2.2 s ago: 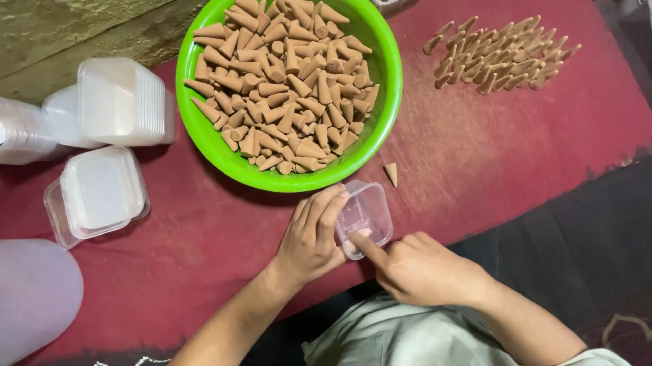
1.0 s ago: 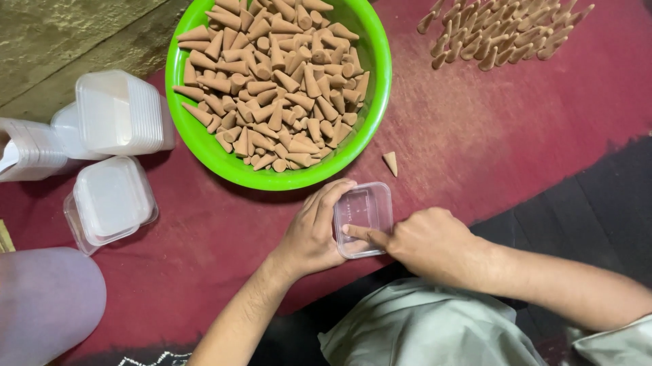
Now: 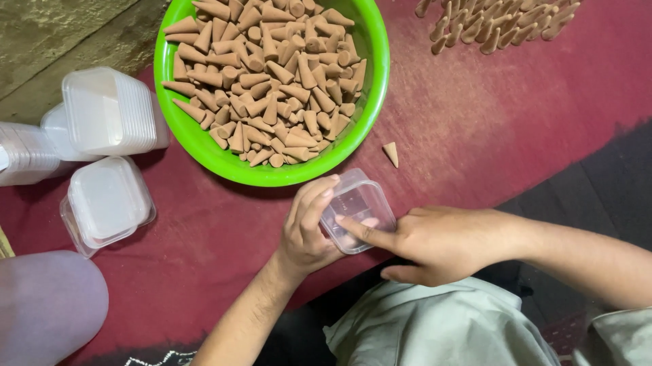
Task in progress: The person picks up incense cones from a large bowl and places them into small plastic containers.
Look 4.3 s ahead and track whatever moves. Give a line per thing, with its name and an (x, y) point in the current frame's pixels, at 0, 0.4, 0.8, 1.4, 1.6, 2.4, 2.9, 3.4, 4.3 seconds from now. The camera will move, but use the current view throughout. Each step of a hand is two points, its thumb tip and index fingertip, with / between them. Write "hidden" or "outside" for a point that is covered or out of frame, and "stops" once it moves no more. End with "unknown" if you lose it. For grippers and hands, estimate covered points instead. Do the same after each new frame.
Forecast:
clear rectangular plastic container: (357, 213) (355, 245) (310, 232) (311, 247) (318, 247) (340, 252) (315, 273) (294, 222) (318, 222)
left hand: (354, 210)/(335, 188) (342, 255)/(326, 254) (260, 254)/(262, 160) (280, 258)/(304, 207) (290, 253)/(313, 205) (320, 230)/(350, 207) (337, 307)/(296, 204) (293, 260)/(300, 195) (268, 254)/(335, 215)
right hand: (390, 279)/(344, 219) (386, 273)/(338, 266) (358, 251)/(303, 262) (359, 231)/(317, 244) (361, 223)/(326, 240) (364, 204)/(375, 205) (375, 288)/(336, 277) (342, 223)/(311, 226) (345, 182)/(343, 187)

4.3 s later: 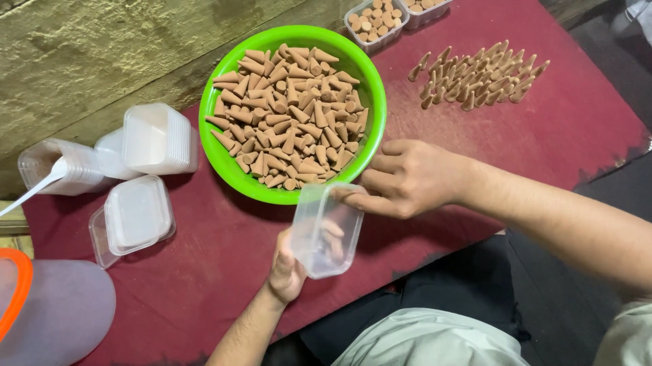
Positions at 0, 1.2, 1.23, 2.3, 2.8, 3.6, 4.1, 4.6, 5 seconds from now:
clear rectangular plastic container: (327, 230) (269, 210) (268, 209) (403, 222) (402, 220) (404, 216) (410, 214) (408, 216) (403, 219)
left hand: (282, 256)/(340, 231) (268, 243)/(263, 201) (271, 243)/(264, 199) (386, 253)/(377, 222) (354, 131)/(364, 128) (356, 116)/(343, 98) (418, 207)/(421, 199) (407, 200)/(412, 195) (395, 187)/(400, 179)
right hand: (352, 191)/(349, 198) (341, 150)/(359, 151) (339, 149)/(351, 152) (426, 234)/(422, 223) (425, 229)/(421, 216) (429, 226)/(424, 215) (432, 223)/(430, 207) (428, 221)/(428, 218) (428, 223)/(428, 221)

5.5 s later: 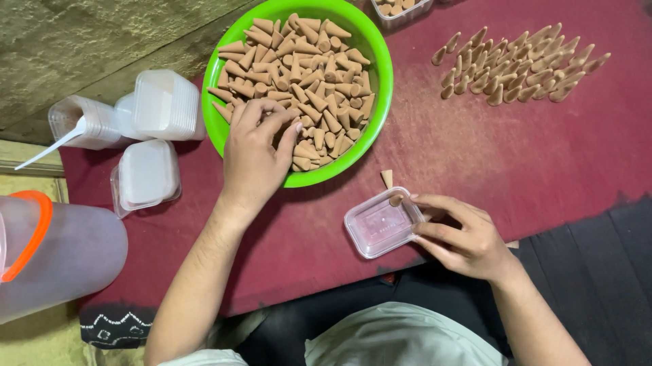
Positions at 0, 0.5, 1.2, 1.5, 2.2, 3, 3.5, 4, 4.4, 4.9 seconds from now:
brown incense cone: hidden hidden hidden hidden hidden hidden hidden hidden (301, 162) (327, 194)
left hand: (297, 124)/(294, 116) (384, 220)/(394, 215) (388, 214)/(393, 205) (318, 141)/(324, 128) (309, 115)/(321, 108) (371, 217)/(383, 209) (359, 195)/(359, 187) (280, 164)/(305, 152) (296, 166)/(298, 152) (353, 228)/(351, 227)
right hand: (411, 231)/(411, 229) (412, 232)/(410, 230) (413, 233)/(410, 232) (412, 235)/(411, 232) (413, 233)/(411, 231) (409, 233)/(407, 230) (408, 234)/(406, 230) (409, 235)/(407, 230) (408, 235)/(405, 230) (403, 241)/(401, 230)

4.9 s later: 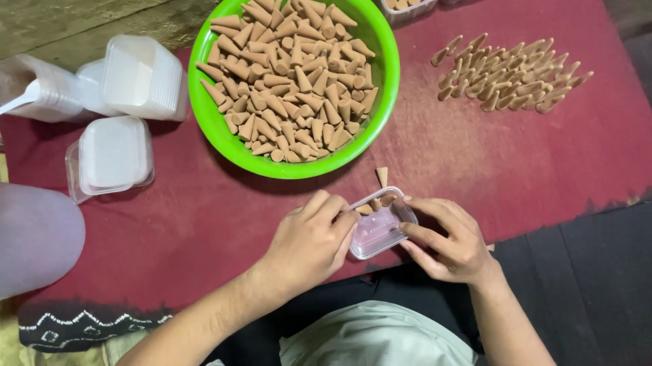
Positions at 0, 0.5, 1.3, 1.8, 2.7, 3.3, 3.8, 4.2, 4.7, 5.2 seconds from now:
brown incense cone: (325, 188) (348, 220) stops
left hand: (351, 223)/(350, 222) (341, 219)/(339, 201) (344, 241)/(339, 215) (338, 238)/(337, 215) (312, 211)/(318, 197) (264, 161)/(262, 149) (274, 161)/(269, 148) (274, 162)/(269, 147) (272, 158)/(275, 153) (267, 156)/(273, 156)
right hand: (401, 238)/(400, 227) (405, 226)/(405, 216) (363, 216)/(357, 213) (375, 210)/(367, 209) (406, 149)/(392, 147) (340, 123)/(346, 112) (396, 202)/(389, 200) (399, 203)/(406, 218) (378, 178)/(376, 169) (326, 107)/(309, 73)

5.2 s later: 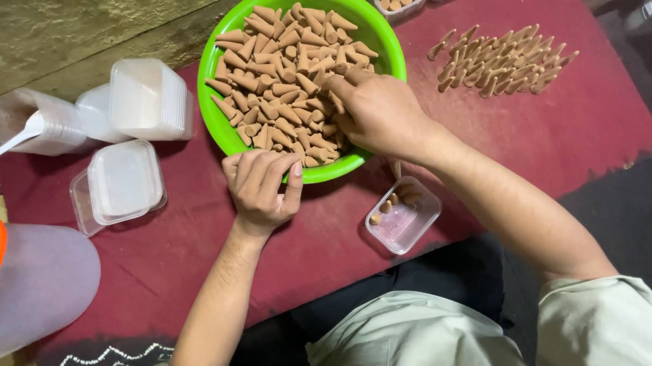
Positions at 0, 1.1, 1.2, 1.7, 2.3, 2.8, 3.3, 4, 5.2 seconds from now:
brown incense cone: hidden (411, 187) (412, 197) (403, 202) hidden hidden (400, 210) stops
brown incense cone: hidden (355, 203) (359, 204) (362, 206) (366, 210) (370, 213) (395, 217) stops
left hand: (296, 163)/(299, 162) (351, 206)/(344, 197) (353, 205)/(348, 195) (359, 208)/(354, 199) (362, 211)/(357, 202) (374, 214)/(371, 205) (341, 202)/(339, 195) (332, 174)/(331, 158) (371, 224)/(370, 217)
right hand: (340, 110)/(320, 79) (416, 194)/(410, 186) (421, 207)/(416, 200) (420, 209)/(404, 207) (410, 205)/(397, 200) (386, 205)/(376, 210) (399, 217)/(401, 225) (427, 215)/(425, 205) (384, 226)/(381, 213)

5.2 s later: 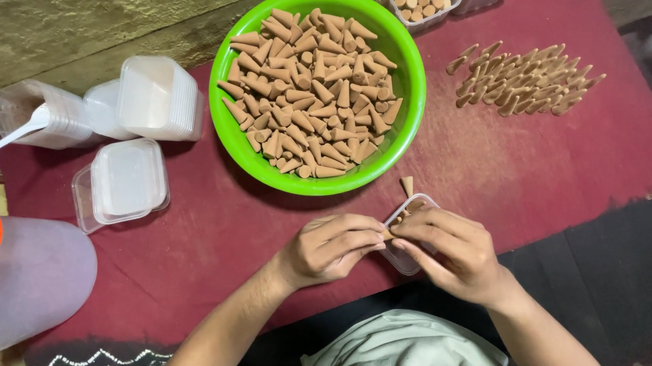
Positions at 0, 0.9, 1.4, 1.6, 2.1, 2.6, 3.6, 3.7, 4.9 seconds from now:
left hand: (382, 244)/(383, 237) (300, 192)/(300, 187) (283, 168)/(286, 166) (287, 164)/(289, 161) (290, 168)/(292, 163) (294, 168)/(296, 163) (297, 170)/(301, 162) (299, 170)/(302, 163) (381, 229)/(392, 217)
right hand: (396, 246)/(394, 233) (406, 252)/(392, 243) (384, 206)/(378, 183) (338, 147)/(324, 137) (316, 134)/(301, 131) (317, 123)/(321, 122) (323, 135)/(320, 130) (325, 134)/(318, 131) (468, 185)/(462, 176)

